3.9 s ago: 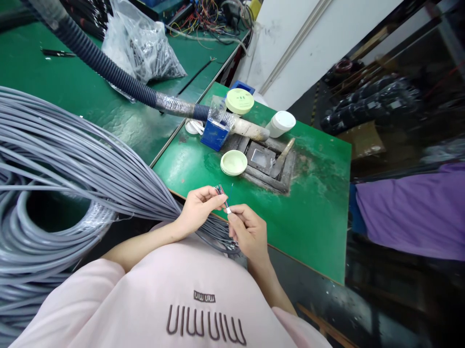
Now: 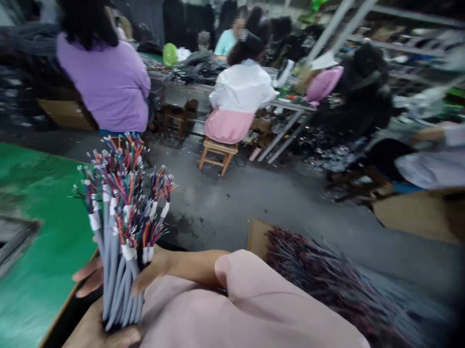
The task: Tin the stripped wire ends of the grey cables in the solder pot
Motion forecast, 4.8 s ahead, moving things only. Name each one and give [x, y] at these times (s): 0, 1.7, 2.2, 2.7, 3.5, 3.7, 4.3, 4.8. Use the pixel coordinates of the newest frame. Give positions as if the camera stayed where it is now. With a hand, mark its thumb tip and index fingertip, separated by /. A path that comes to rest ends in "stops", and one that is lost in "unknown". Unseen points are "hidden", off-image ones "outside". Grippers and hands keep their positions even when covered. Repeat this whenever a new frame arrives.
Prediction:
bundle of grey cables: [122, 266] outside outside outside [84, 339] [87, 334] [91, 328] [89, 327]
left hand: [140, 318]/[140, 292] outside/[76, 325] [71, 337]/[93, 342] [114, 327]/[134, 304] [110, 233]/[85, 212] [102, 230]/[90, 213] [88, 226]/[91, 216] [89, 231]/[91, 213]
right hand: [121, 301]/[107, 276] [147, 256]/[143, 262] [148, 266]/[130, 265] [88, 267]/[70, 248] [95, 283]/[87, 281] [95, 283]/[87, 279] [100, 285]/[90, 282] [95, 283]/[88, 268]

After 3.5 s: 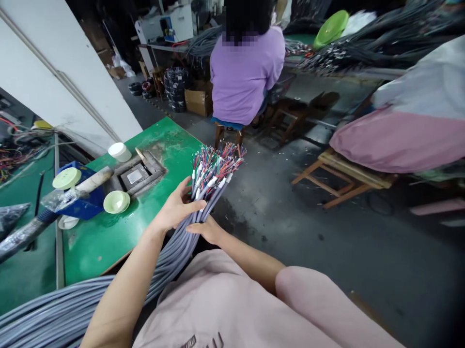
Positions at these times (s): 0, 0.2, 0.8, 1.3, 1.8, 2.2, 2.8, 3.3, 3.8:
bundle of grey cables: [171, 256] [172, 254] [174, 252] [174, 251] [175, 251] [175, 251] [180, 256] [186, 265] [188, 270]
left hand: [206, 201]/[193, 176] [203, 196]/[195, 178] [196, 188]/[195, 181] [197, 192]/[196, 179] [203, 192]/[194, 177] [202, 192]/[195, 178] [209, 205]/[199, 182] [218, 227]/[205, 195] [217, 230]/[206, 197]
right hand: [185, 228]/[180, 223] [185, 228]/[180, 221] [187, 232]/[181, 224] [184, 228]/[182, 215] [183, 227]/[181, 205] [184, 227]/[182, 207] [190, 240]/[182, 216] [194, 260]/[184, 230] [194, 263]/[185, 223]

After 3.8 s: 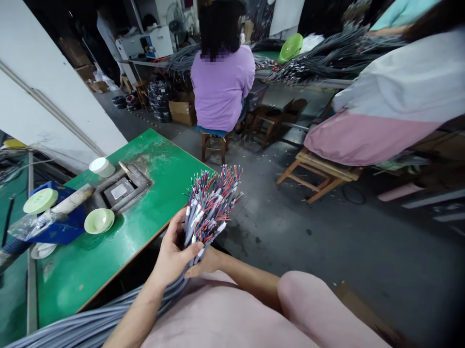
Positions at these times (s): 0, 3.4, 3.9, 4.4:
bundle of grey cables: [174, 288] hidden outside outside
left hand: [201, 241]/[188, 208] outside outside outside

